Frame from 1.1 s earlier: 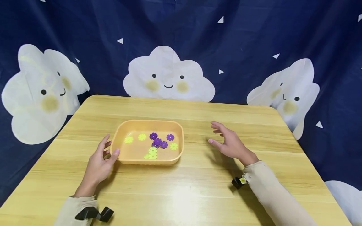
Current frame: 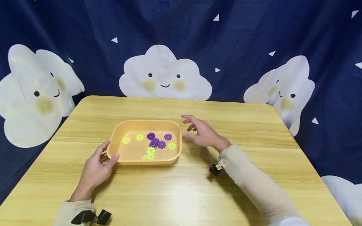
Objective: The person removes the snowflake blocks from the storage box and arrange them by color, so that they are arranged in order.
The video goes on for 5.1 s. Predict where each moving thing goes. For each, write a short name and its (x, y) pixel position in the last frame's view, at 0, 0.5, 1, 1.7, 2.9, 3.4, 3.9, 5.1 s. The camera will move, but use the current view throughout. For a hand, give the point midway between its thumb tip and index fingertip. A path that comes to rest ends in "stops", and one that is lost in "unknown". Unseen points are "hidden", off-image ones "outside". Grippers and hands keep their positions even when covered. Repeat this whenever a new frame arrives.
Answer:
right hand: (181, 125) (171, 123) (163, 123) (161, 125) (154, 136) (151, 136) (151, 136) (151, 145)

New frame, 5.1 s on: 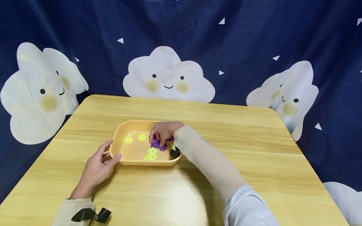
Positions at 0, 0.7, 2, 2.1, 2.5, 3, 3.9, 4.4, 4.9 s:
purple snowflake block: (157, 143) (155, 143) (154, 141) (154, 141) (154, 140) (155, 136) (165, 128) (176, 122) (189, 122)
right hand: (154, 146) (154, 145) (149, 140) (149, 139) (150, 137) (154, 136) (163, 128) (174, 123) (187, 123)

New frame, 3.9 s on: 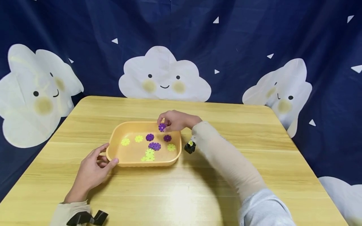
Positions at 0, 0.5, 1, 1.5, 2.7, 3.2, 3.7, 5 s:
purple snowflake block: (162, 127) (173, 122) (185, 121) (194, 122) (206, 132) (207, 135) stops
right hand: (160, 128) (170, 123) (183, 122) (192, 124) (205, 134) (206, 137) stops

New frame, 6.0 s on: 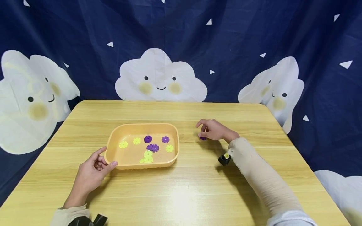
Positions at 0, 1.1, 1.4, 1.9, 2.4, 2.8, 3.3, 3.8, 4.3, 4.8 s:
right hand: (196, 132) (179, 130) (174, 130) (166, 131) (158, 136) (153, 139) (151, 141) (148, 143) (151, 146) (150, 148)

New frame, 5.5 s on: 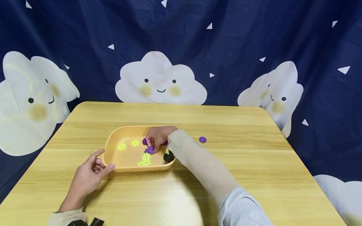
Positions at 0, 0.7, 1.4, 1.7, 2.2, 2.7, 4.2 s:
purple snowflake block: (151, 150) (149, 145) (152, 139) (157, 137) (169, 132) (184, 129) (211, 136)
right hand: (151, 150) (146, 149) (148, 142) (153, 139) (166, 133) (182, 130) (210, 137)

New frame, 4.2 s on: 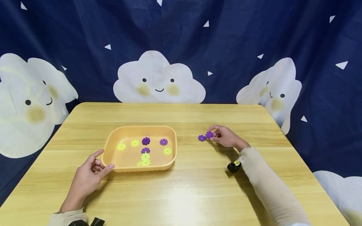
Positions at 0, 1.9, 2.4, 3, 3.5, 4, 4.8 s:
right hand: (209, 136) (207, 139) (201, 135) (190, 131) (178, 128) (165, 129) (149, 135)

